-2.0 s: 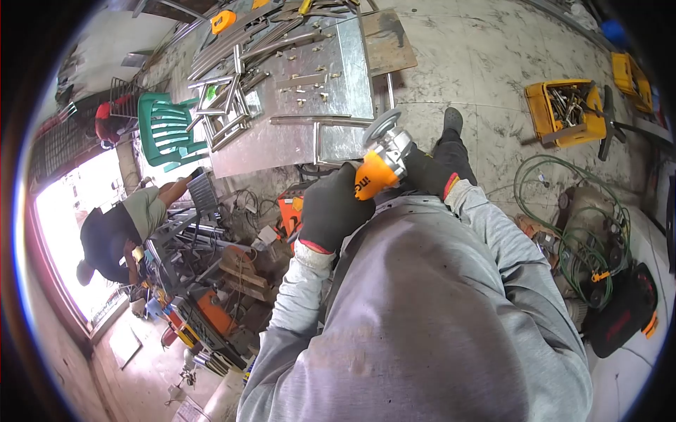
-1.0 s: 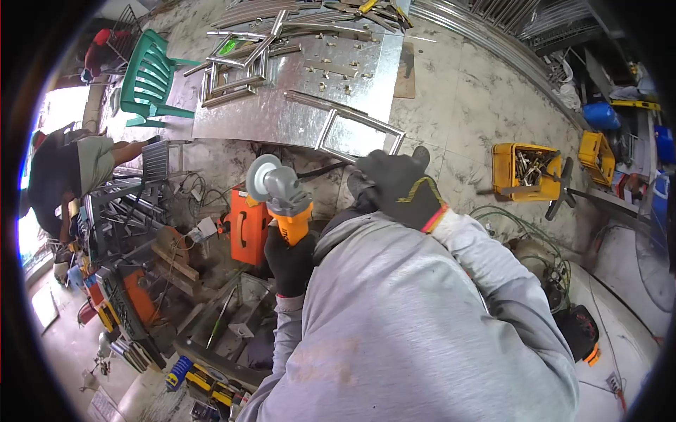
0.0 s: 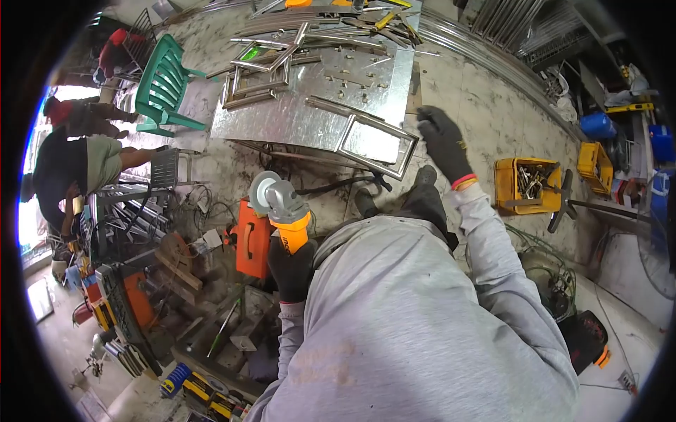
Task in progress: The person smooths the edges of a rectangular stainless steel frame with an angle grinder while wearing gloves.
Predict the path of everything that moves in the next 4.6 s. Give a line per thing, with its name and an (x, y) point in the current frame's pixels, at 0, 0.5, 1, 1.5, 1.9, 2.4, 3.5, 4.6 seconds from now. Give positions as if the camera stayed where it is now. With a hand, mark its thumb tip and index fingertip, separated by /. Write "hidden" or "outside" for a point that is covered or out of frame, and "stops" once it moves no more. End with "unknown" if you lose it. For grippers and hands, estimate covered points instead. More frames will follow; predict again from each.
orange angle grinder: (288, 213) (294, 206) (293, 213) (292, 217) (313, 202) (310, 208) (325, 203) (325, 201)
rectangular stainless steel frame: (375, 143) (375, 143) (368, 145) (374, 121) (368, 133) stops
left hand: (310, 245)/(297, 243) (314, 238)/(301, 232) (316, 243)/(300, 234) (317, 243)/(302, 238) (329, 234)/(312, 224) (327, 237)/(310, 232) (324, 235)/(312, 211) (322, 229)/(312, 206)
right hand: (420, 124)/(419, 110) (377, 95)/(379, 80) (340, 117)/(341, 98) (415, 100)/(410, 110) (406, 115)/(408, 119) (409, 112)/(425, 91) (390, 123)/(401, 116) (388, 123)/(401, 116)

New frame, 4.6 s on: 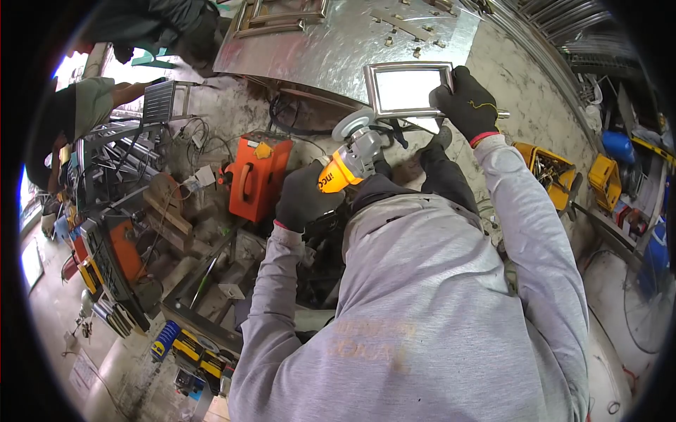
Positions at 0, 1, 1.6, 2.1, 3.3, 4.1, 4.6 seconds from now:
left hand: (342, 191)/(333, 163) (340, 191)/(334, 161) (341, 191)/(333, 160) (341, 188)/(335, 159) (347, 198)/(336, 169) stops

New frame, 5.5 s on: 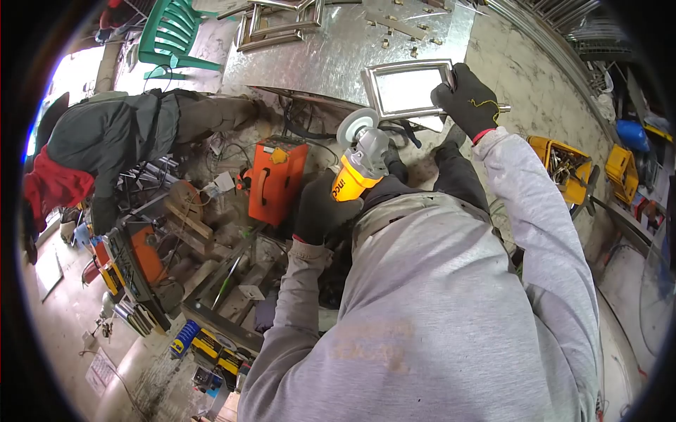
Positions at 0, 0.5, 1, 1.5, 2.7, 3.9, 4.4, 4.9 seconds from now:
orange angle grinder: (358, 161) (357, 160) (357, 159) (357, 160) (362, 154) (337, 166) (335, 182) (329, 175)
rectangular stainless steel frame: (410, 89) (409, 89) (407, 89) (407, 89) (409, 87) (413, 87) (424, 84) (417, 86)
left hand: (359, 199)/(343, 184) (355, 199)/(340, 180) (353, 199)/(340, 168) (349, 198)/(337, 164) (351, 191)/(344, 159) (349, 203)/(328, 179) (354, 216)/(333, 194) (348, 209)/(330, 192)
right hand: (441, 86)/(453, 81) (441, 87)/(453, 82) (442, 87)/(452, 80) (441, 86)/(450, 79) (440, 85)/(449, 78) (443, 88)/(454, 84) (451, 86)/(457, 76) (452, 104)/(465, 93)

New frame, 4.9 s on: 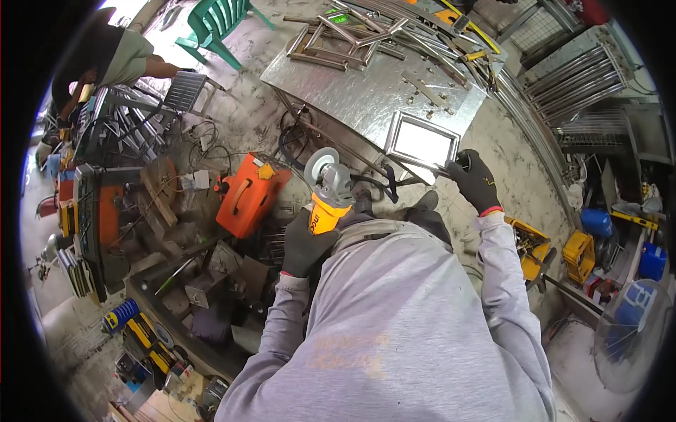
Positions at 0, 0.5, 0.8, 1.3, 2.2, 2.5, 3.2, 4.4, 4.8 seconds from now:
orange angle grinder: (330, 195) (334, 188) (348, 179) (339, 170) stops
rectangular stainless steel frame: (423, 143) (417, 152) (393, 144) (384, 145) (378, 150) stops
left hand: (338, 230)/(324, 211) (342, 223)/(328, 208) (357, 213)/(343, 201) (350, 203)/(336, 194) (347, 199)/(337, 182) (347, 198)/(338, 183) (346, 202)/(337, 182) (343, 200)/(331, 184) (341, 200)/(327, 182)
right hand: (447, 165)/(459, 159) (417, 198)/(416, 175) (390, 189)/(394, 164) (378, 188)/(383, 165) (369, 194)/(376, 171) stops

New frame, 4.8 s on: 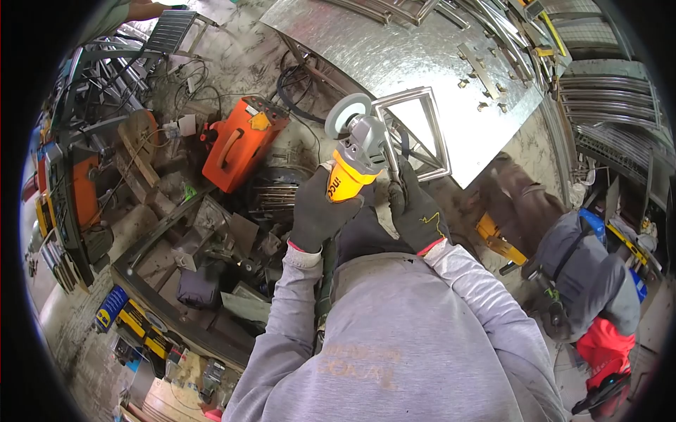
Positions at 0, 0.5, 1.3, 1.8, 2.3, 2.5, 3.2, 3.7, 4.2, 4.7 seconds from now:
orange angle grinder: (355, 154) (352, 152) (355, 156) (355, 156) (355, 157) (353, 156) (341, 165) (367, 154) (370, 153) (373, 156)
rectangular stainless steel frame: (412, 134) (413, 135) (420, 130) (422, 130) (425, 129) (426, 127) (441, 122) (443, 121) (444, 121) (447, 115)
left hand: (360, 196)/(344, 169) (357, 197)/(342, 171) (363, 196)/(350, 177) (359, 195)/(342, 169) (348, 195)/(333, 161) (346, 195)/(330, 161) (341, 206)/(323, 174) (362, 192)/(347, 162) (369, 191)/(351, 163) (367, 194)/(351, 166)
right hand: (391, 189)/(404, 161) (394, 188)/(406, 159) (407, 190)/(415, 158) (410, 192)/(416, 161) (411, 191)/(417, 155) (413, 192)/(418, 155) (449, 177)/(446, 148) (448, 176)/(447, 145) (448, 177)/(447, 145) (461, 170)/(453, 141)

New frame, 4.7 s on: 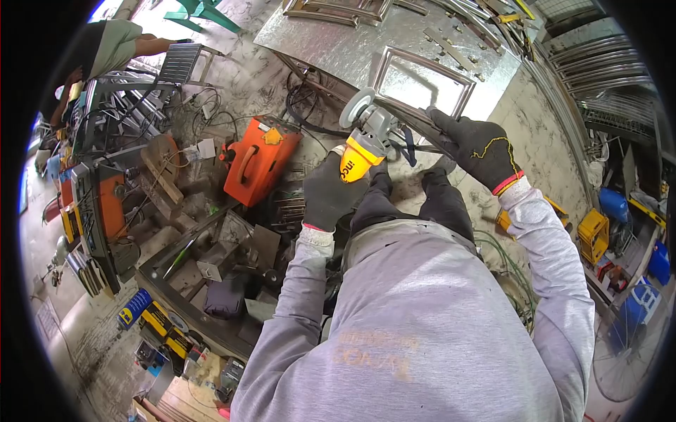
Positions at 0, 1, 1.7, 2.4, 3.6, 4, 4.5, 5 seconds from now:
orange angle grinder: (363, 140) (364, 139) (352, 163) (356, 159) (391, 156) (406, 150) (380, 164) (409, 149)
rectangular stainless steel frame: (423, 91) (413, 93) (447, 94) (451, 103) (445, 114) stops
left hand: (364, 176)/(345, 151) (356, 176)/(340, 160) (358, 200)/(340, 177) (362, 201)/(342, 185) (380, 191)/(368, 161) (394, 183)/(381, 163) (368, 200)/(355, 179) (395, 184)/(385, 162)
right hand: (447, 139)/(433, 113) (448, 133)/(428, 108) (467, 141)/(460, 117) (470, 133)/(472, 142) (478, 154)/(488, 131) (478, 159)/(485, 134) (477, 161)/(487, 136) (475, 162)/(484, 139)

